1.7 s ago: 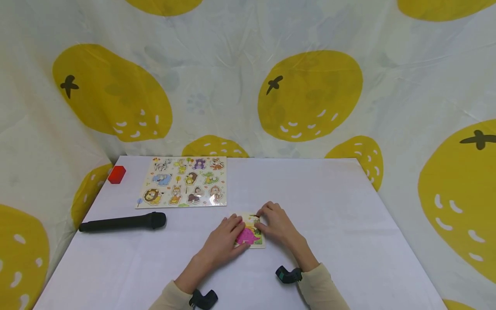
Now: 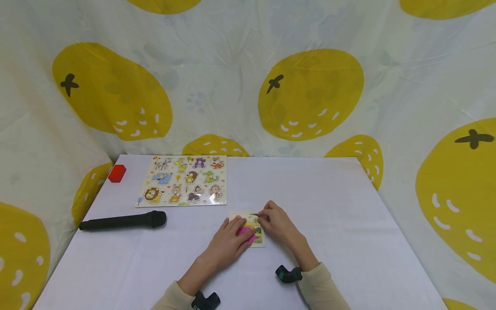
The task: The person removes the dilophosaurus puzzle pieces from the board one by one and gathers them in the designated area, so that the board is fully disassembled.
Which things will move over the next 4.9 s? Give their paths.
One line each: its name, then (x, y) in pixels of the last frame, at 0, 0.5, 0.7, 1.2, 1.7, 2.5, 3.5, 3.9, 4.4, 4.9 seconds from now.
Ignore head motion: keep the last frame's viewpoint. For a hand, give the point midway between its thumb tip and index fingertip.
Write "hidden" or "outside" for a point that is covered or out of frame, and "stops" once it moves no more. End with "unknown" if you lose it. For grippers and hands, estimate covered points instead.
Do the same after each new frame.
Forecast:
cream puzzle piece with dark corner: (255, 218) (255, 218) (254, 217) (254, 217) (254, 217) (258, 207) (276, 189) stops
right hand: (263, 219) (263, 217) (263, 216) (264, 215) (262, 216) (266, 204) (284, 187) stops

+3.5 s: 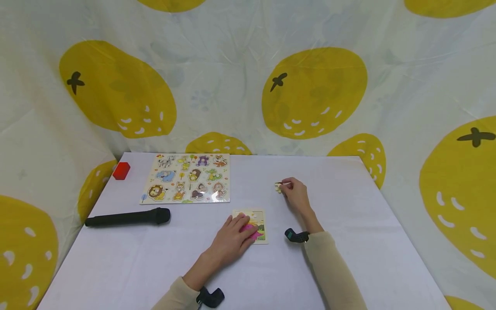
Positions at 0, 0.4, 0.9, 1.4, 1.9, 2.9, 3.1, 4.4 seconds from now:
right hand: (287, 185) (289, 185) (288, 185) (285, 187) (278, 195) (261, 212) stops

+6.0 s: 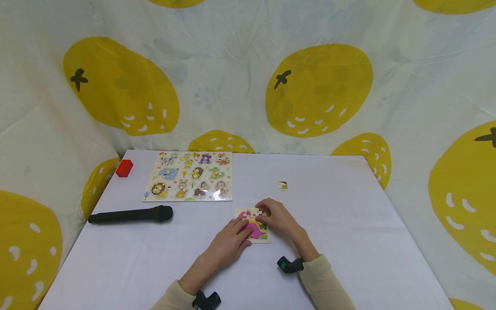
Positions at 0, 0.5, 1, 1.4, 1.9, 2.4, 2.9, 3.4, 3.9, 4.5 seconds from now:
cream puzzle piece with pink tab: (253, 212) (254, 209) (261, 195) (265, 186) (268, 185) stops
right hand: (260, 214) (264, 208) (271, 193) (274, 184) (275, 181) (275, 186) (275, 185) (275, 182) (268, 187) (257, 199)

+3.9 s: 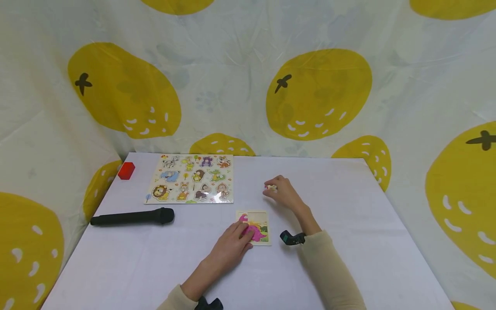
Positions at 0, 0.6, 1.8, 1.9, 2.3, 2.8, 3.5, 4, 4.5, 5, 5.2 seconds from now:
pink dinosaur head puzzle piece: (243, 217) (243, 217) (243, 217) (243, 217) (243, 217) (243, 217) (242, 219) (242, 218) (242, 218) (248, 207) (251, 200)
right hand: (269, 189) (258, 202) (250, 223) (250, 223) (250, 222) (251, 222) (251, 222) (251, 221) (249, 219) (255, 204) (259, 197)

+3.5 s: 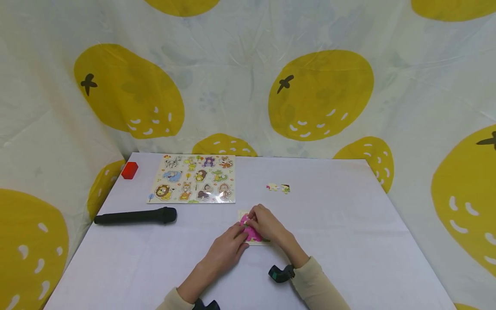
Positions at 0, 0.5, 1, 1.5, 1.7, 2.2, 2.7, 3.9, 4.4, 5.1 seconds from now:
pink dinosaur head puzzle piece: (244, 219) (244, 218) (244, 217) (250, 207) (253, 199) (261, 190) stops
right hand: (253, 222) (253, 221) (251, 219) (257, 204) (261, 197) (269, 186) (268, 188) (265, 190) (268, 195) (269, 215)

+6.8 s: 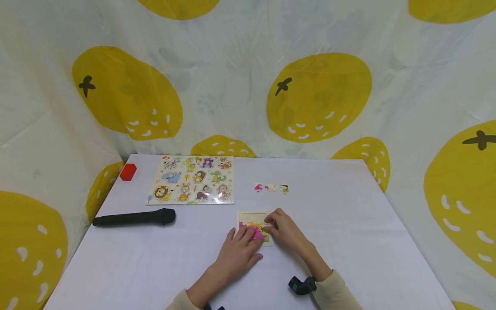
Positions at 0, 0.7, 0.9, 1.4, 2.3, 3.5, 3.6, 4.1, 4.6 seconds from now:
green and yellow puzzle piece: (263, 229) (263, 227) (263, 226) (268, 217) (283, 201) stops
left hand: (267, 249) (268, 248) (268, 248) (268, 248) (267, 249) (266, 248) (264, 246) (256, 243) (256, 243)
right hand: (270, 227) (271, 225) (271, 224) (279, 214) (294, 199) (290, 200) (290, 200) (289, 199) (281, 203)

